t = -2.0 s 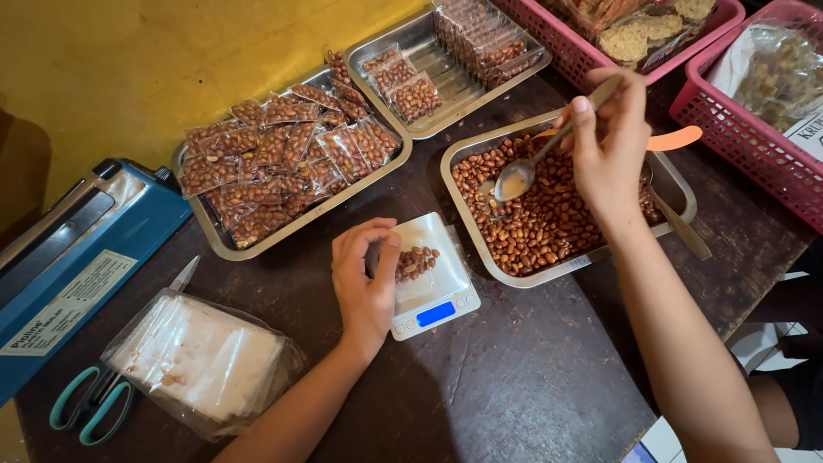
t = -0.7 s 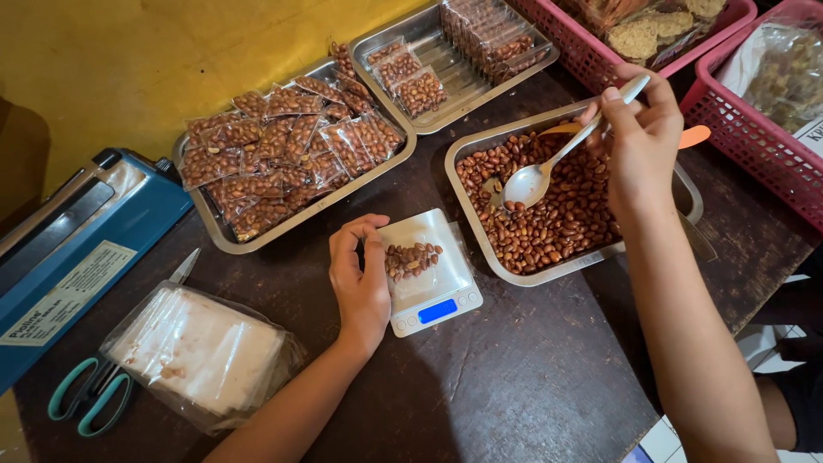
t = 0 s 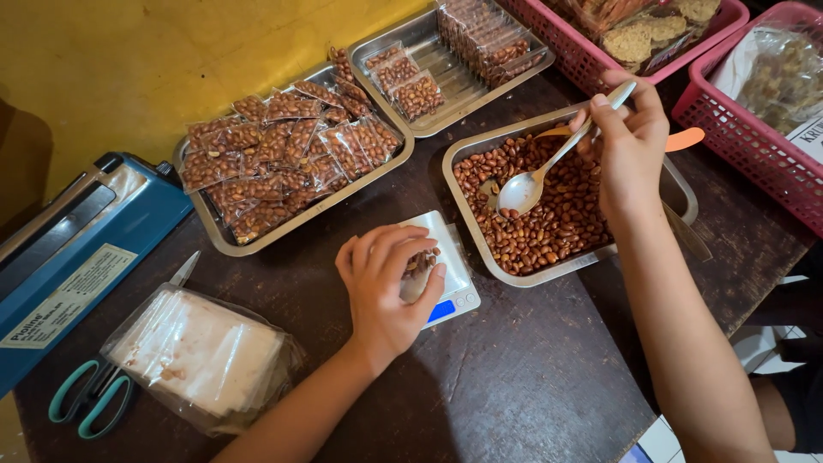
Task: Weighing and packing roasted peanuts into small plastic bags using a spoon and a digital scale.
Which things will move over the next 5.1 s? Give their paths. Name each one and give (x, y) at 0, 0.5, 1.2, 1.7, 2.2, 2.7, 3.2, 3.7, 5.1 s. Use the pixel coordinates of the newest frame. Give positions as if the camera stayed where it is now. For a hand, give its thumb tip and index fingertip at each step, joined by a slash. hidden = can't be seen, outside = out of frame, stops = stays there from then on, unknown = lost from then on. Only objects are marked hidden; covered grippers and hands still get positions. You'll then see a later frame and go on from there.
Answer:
small metal spoon: (554, 159) (555, 161) (543, 169) (507, 189) (552, 160) (549, 164) (539, 183) (553, 175) (519, 188)
left hand: (440, 260)/(435, 250) (437, 254)/(444, 252) (434, 251)/(437, 242) (443, 256)/(438, 243) (401, 241)/(422, 233) (373, 231)/(400, 226) stops
right hand: (600, 97)/(602, 82) (588, 103)/(592, 83) (571, 108)/(574, 92) (533, 133)/(547, 97) (600, 92)/(610, 78) (579, 100)/(589, 85) (563, 111)/(569, 92) (582, 103)/(583, 93) (554, 126)/(569, 97)

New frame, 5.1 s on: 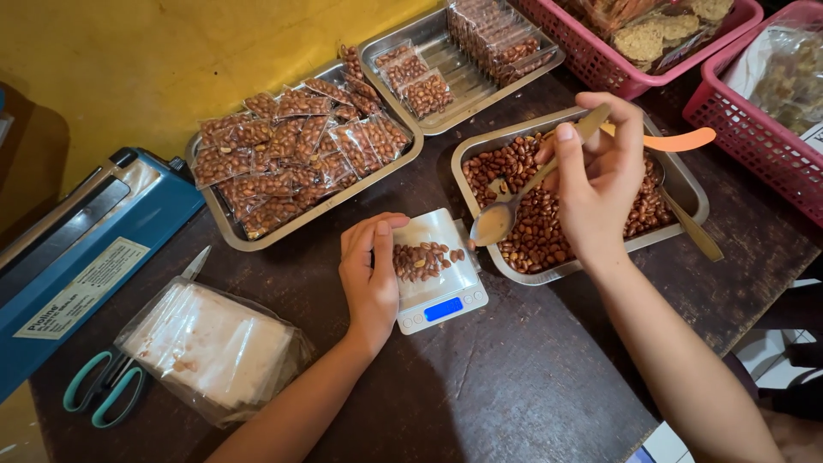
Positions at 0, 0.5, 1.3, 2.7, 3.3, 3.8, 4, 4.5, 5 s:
small metal spoon: (530, 185) (544, 178) (573, 164) (549, 176) (534, 160) (504, 217) (500, 222) (497, 216) (497, 216)
small clear plastic bag of peanuts: (426, 260) (425, 260) (430, 244) (409, 246) (409, 245) (411, 243) (411, 244) (414, 245) (422, 237)
left hand: (380, 226)/(408, 225) (381, 227)/(409, 224) (421, 240)/(424, 222) (354, 226)/(380, 202) (362, 225)/(387, 204) (369, 225)/(393, 207) (371, 224)/(394, 206) (378, 227)/(401, 210) (409, 237)/(405, 208)
right hand: (566, 123)/(582, 94) (592, 111)/(608, 94) (620, 96)/(635, 85) (585, 110)/(592, 97) (581, 115)/(588, 113) (523, 252)/(511, 249) (518, 252)/(511, 254) (456, 251)/(460, 244) (452, 242)/(437, 242)

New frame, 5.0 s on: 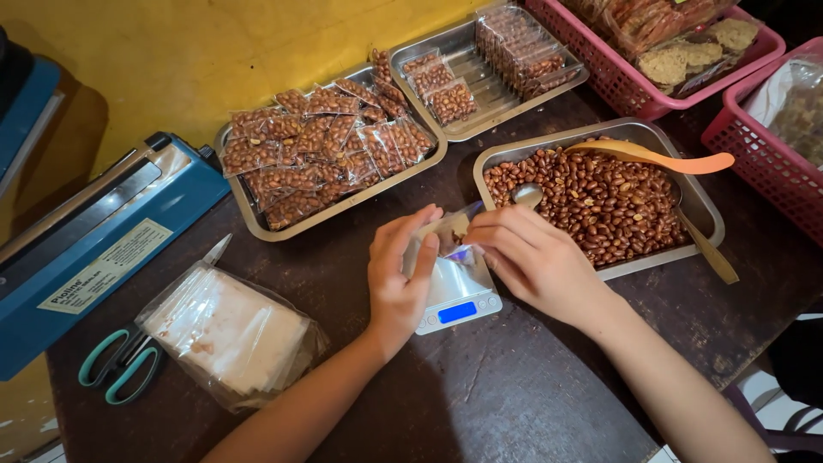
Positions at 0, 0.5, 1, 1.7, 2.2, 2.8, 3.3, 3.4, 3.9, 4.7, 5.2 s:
small clear plastic bag of peanuts: (449, 237) (461, 248) (462, 256) (466, 251) (460, 268) (473, 270) (471, 264) (470, 264) (471, 236) (453, 246) (462, 244)
left hand: (435, 236)/(433, 208) (442, 244)/(443, 229) (433, 239)/(442, 231) (456, 255)/(450, 230) (466, 260)/(463, 252) (452, 247)/(461, 244) (447, 242)/(455, 239) (446, 245)/(455, 239) (452, 261)/(448, 240) (430, 249)/(427, 231) (466, 263)/(448, 229)
right hand: (478, 243)/(465, 242) (478, 238)/(477, 198) (491, 224)/(472, 229) (478, 237)/(469, 231) (475, 257)/(480, 260) (482, 247)/(501, 256) (502, 243)/(506, 248) (501, 241)/(507, 246) (496, 232)/(503, 239) (471, 256)/(474, 205) (474, 249)/(472, 201)

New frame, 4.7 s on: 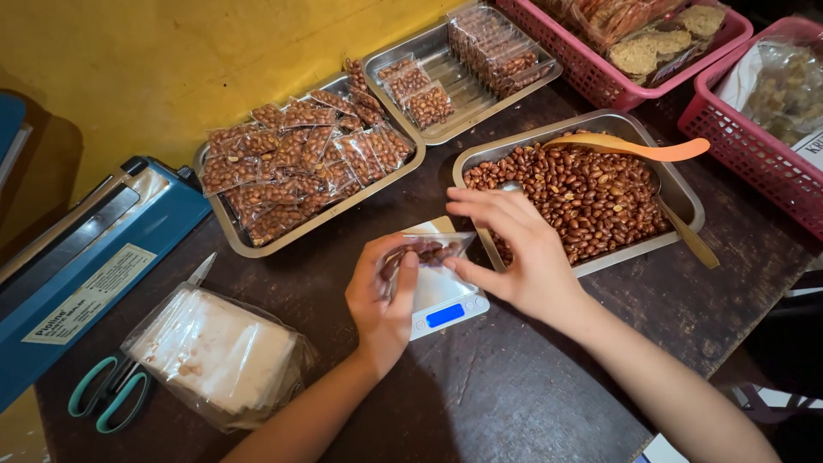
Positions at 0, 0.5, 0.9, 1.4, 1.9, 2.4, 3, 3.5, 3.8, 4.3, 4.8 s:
small clear plastic bag of peanuts: (431, 251) (439, 249) (445, 248) (447, 250) (452, 251) (443, 256) (450, 264) (443, 253) (448, 250) (444, 252) (455, 243)
left hand: (408, 256)/(404, 238) (446, 267)/(427, 234) (444, 264)/(428, 238) (443, 265)/(432, 240) (451, 269)/(440, 242) (443, 262)/(439, 252) (439, 265)/(434, 262) (432, 264)/(428, 254) (459, 276)/(440, 244) (456, 272)/(438, 248) (438, 260)/(435, 252)
right hand: (448, 260)/(445, 210) (450, 254)/(445, 206) (457, 268)/(448, 223) (456, 268)/(449, 231) (453, 265)/(453, 244) (449, 259)/(451, 251) (452, 260)/(455, 259) (449, 275)/(453, 255) (451, 266)/(453, 243) (456, 256)/(461, 247) (463, 244)/(477, 249)

